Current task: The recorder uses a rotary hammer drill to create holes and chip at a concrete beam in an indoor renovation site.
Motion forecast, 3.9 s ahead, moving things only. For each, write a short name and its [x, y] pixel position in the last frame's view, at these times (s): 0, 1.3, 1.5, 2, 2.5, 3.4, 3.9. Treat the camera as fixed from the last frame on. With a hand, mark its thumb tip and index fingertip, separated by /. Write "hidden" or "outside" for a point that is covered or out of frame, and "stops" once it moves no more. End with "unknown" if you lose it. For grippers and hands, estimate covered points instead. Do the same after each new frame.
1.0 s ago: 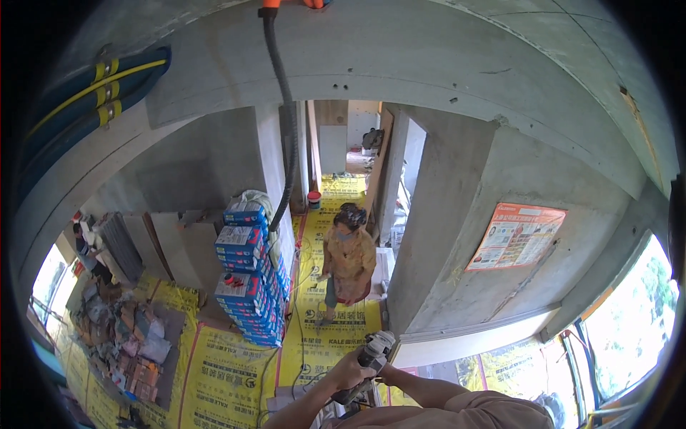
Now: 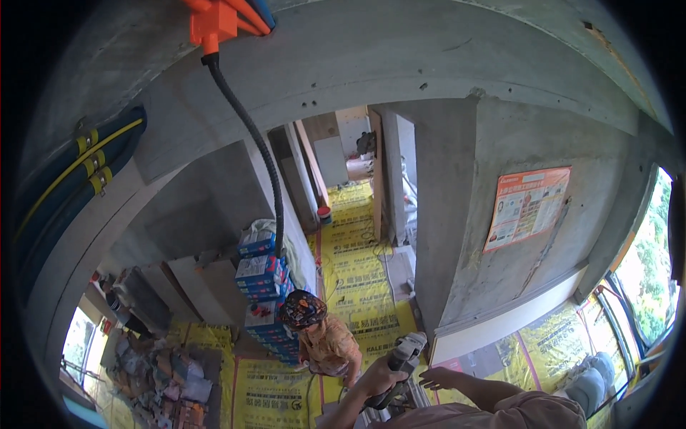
right hand: [422, 374]/[418, 377] [407, 385]/[405, 388] [402, 390]/[399, 392] [404, 389]/[398, 385] [407, 390]/[402, 386] [410, 380]/[403, 378] [415, 394]/[411, 385]

